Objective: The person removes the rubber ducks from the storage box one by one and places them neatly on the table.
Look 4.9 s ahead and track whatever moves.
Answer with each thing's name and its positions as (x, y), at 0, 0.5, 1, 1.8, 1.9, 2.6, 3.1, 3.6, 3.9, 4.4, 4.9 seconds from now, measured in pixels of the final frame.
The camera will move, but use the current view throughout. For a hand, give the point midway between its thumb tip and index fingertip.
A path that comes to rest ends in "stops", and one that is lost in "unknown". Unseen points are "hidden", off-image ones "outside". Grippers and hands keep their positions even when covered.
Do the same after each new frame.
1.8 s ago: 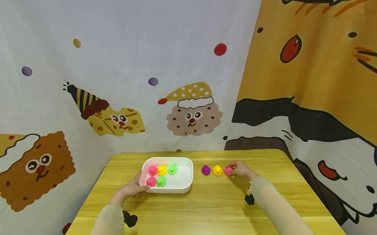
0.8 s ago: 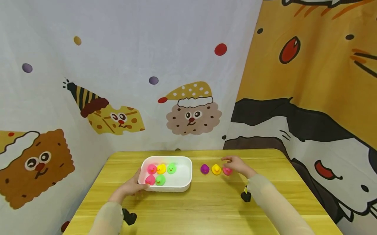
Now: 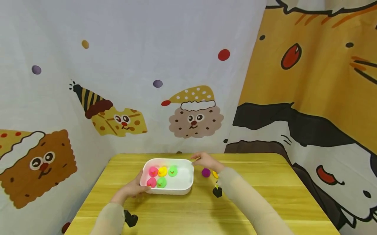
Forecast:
green rubber duck: (173, 171) (173, 171) (173, 171) (172, 171) (172, 171) (173, 171) (173, 168) (174, 167) (175, 166) (180, 163) (185, 161)
right hand: (192, 162) (178, 164) (174, 165) (173, 169) (172, 169) (173, 170) (172, 167) (174, 167) (176, 165) (180, 163) (186, 160)

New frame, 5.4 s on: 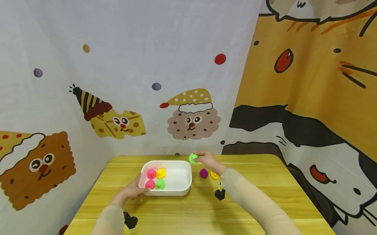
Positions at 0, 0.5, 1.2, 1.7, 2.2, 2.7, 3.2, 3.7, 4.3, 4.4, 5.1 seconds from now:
green rubber duck: (193, 159) (205, 157) (219, 157) (229, 161) (234, 168) (238, 173) stops
right hand: (194, 158) (207, 156) (222, 156) (230, 160) (237, 166) (240, 171) (239, 172) (239, 173) (239, 173) (240, 171) (225, 163)

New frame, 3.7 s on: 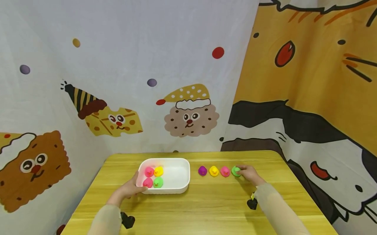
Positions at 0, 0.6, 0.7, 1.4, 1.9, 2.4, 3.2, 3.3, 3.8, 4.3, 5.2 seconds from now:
right hand: (238, 170) (238, 170) (239, 169) (224, 161) (196, 162) (172, 169) (159, 175) (158, 176) (157, 179) (155, 182) (159, 179)

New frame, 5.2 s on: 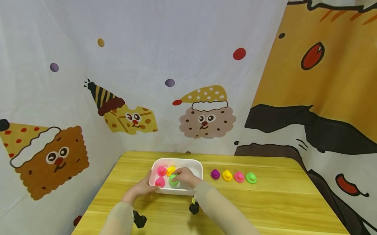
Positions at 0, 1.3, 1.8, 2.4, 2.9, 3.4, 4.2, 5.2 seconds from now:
green rubber duck: (174, 180) (185, 176) (194, 176) (205, 175) (212, 177) (216, 184) (216, 187) (216, 187)
right hand: (172, 179) (184, 176) (192, 175) (204, 175) (212, 176) (216, 184) stops

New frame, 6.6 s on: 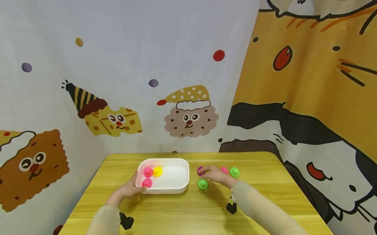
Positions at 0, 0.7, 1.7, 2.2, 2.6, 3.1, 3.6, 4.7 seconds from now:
right hand: (200, 176) (177, 168) (161, 168) (157, 169) (156, 170) (155, 172) (157, 173) (164, 173)

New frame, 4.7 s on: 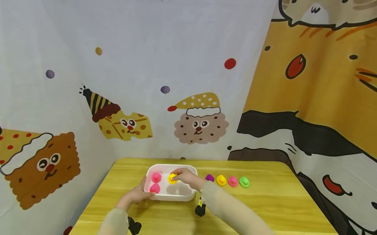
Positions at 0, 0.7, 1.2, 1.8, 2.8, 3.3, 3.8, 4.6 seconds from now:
yellow rubber duck: (173, 178) (184, 178) (195, 177) (210, 177) (223, 186) (223, 190) (223, 192) (224, 193)
right hand: (172, 178) (184, 177) (196, 176) (210, 175) (224, 186) (225, 189) (225, 192) (226, 193)

